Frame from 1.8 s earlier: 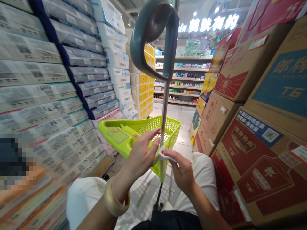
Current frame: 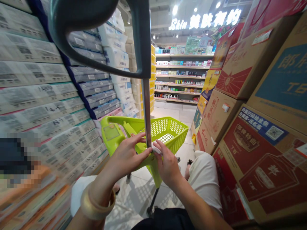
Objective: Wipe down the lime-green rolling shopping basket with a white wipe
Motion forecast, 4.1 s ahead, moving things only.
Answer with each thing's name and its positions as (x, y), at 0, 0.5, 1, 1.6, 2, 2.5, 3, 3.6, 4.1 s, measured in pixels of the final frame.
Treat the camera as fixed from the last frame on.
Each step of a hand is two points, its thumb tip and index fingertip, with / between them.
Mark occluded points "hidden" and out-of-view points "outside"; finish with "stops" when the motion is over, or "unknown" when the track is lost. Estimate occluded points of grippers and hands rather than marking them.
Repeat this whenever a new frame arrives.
white wipe: (156, 149) (155, 150) (153, 151) (156, 147) (153, 147) (151, 149) (146, 152) (146, 149) (144, 148)
right hand: (157, 153)/(155, 140) (144, 172)/(151, 147) (151, 164)/(147, 167) (159, 153)/(152, 146) (157, 151)/(151, 145) (155, 152)/(147, 147) (152, 155)/(143, 150) (146, 148)/(140, 150) (146, 147)/(139, 149)

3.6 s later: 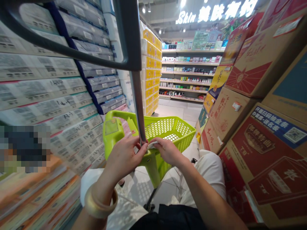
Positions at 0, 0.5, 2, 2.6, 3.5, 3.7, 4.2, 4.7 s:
white wipe: (153, 145) (152, 144) (153, 152) (151, 150) (164, 146) (158, 149) (162, 147) (163, 148)
left hand: (147, 144)/(146, 146) (146, 144)/(145, 146) (141, 145)/(139, 147) (134, 145)/(134, 144) (151, 160)/(154, 140) (151, 161)/(153, 144) (153, 163)/(154, 148) (153, 164)/(155, 150)
right hand: (153, 144)/(147, 146) (153, 143)/(146, 145) (159, 157)/(150, 151) (157, 155)/(148, 150) (167, 151)/(159, 145) (163, 154)/(155, 148) (167, 152)/(159, 146) (167, 153)/(159, 146)

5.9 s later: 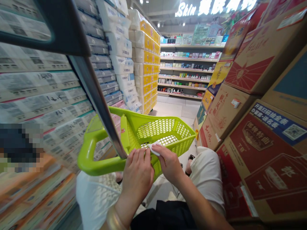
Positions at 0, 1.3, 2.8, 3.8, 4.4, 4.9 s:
lime-green rolling shopping basket: (146, 137) (147, 137) (141, 139) stops
white wipe: (154, 149) (162, 145) (156, 149) (162, 148) (164, 149) (157, 151)
left hand: (149, 164)/(150, 149) (148, 163)/(150, 150) (150, 154)/(151, 149) stops
right hand: (161, 153)/(152, 148) (166, 151)/(158, 144) (162, 154)/(153, 148) (166, 153)/(158, 148) (168, 153)/(160, 147) (164, 156)/(155, 150)

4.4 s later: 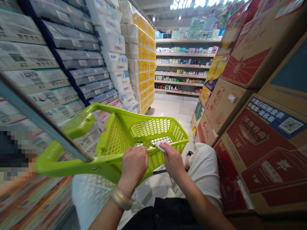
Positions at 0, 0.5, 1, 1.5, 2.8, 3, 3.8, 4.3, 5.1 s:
white wipe: (161, 148) (153, 149) (156, 149) (168, 145) (170, 147) (179, 147) (161, 153) (165, 154) (172, 155)
left hand: (146, 152)/(147, 151) (147, 153)/(148, 153) (147, 154)/(148, 154) (147, 155)/(149, 154) (141, 149)/(141, 145) (151, 151)/(154, 143) (155, 152)/(156, 151) stops
right hand: (165, 151)/(157, 146) (160, 154)/(151, 149) (162, 154)/(153, 149) (170, 151)/(162, 145) (174, 153)/(167, 147) (182, 153)/(176, 146) (166, 160)/(157, 153) (171, 161)/(161, 154) (177, 163)/(168, 156)

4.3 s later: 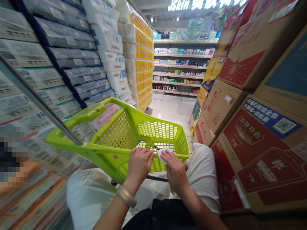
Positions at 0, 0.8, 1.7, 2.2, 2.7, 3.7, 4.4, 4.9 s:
lime-green rolling shopping basket: (135, 139) (134, 139) (133, 139) (132, 139) (132, 139) (133, 139) (139, 134) (142, 133)
white wipe: (163, 155) (169, 156) (175, 154) (181, 156) (176, 157) (183, 155) (179, 157) (180, 156)
left hand: (153, 154)/(155, 151) (152, 154)/(153, 152) (151, 153)/(153, 152) (150, 154)/(152, 152) (150, 154)/(152, 152) (152, 154)/(154, 153) (145, 149)/(149, 141) (147, 154)/(152, 142)
right hand: (168, 162)/(159, 155) (175, 164)/(166, 157) (179, 161)/(171, 154) (185, 163)/(178, 155) (180, 165)/(172, 158) (186, 161)/(180, 155) (182, 164)/(176, 156) (182, 162)/(177, 155)

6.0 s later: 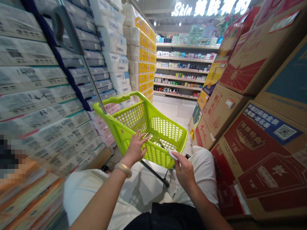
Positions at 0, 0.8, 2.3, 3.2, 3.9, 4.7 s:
lime-green rolling shopping basket: (146, 131) (150, 131) stops
white wipe: (173, 155) (169, 160) (167, 162) (170, 159) stops
left hand: (144, 147)/(150, 138) (158, 167)/(160, 155) (155, 169)/(159, 156) (155, 169)/(156, 164) (154, 170)/(154, 168) (156, 168)/(155, 167)
right hand: (176, 159)/(170, 153) (173, 168)/(164, 162) (172, 170)/(162, 164) (174, 168)/(165, 161) (174, 167)/(165, 161) (176, 166)/(167, 161)

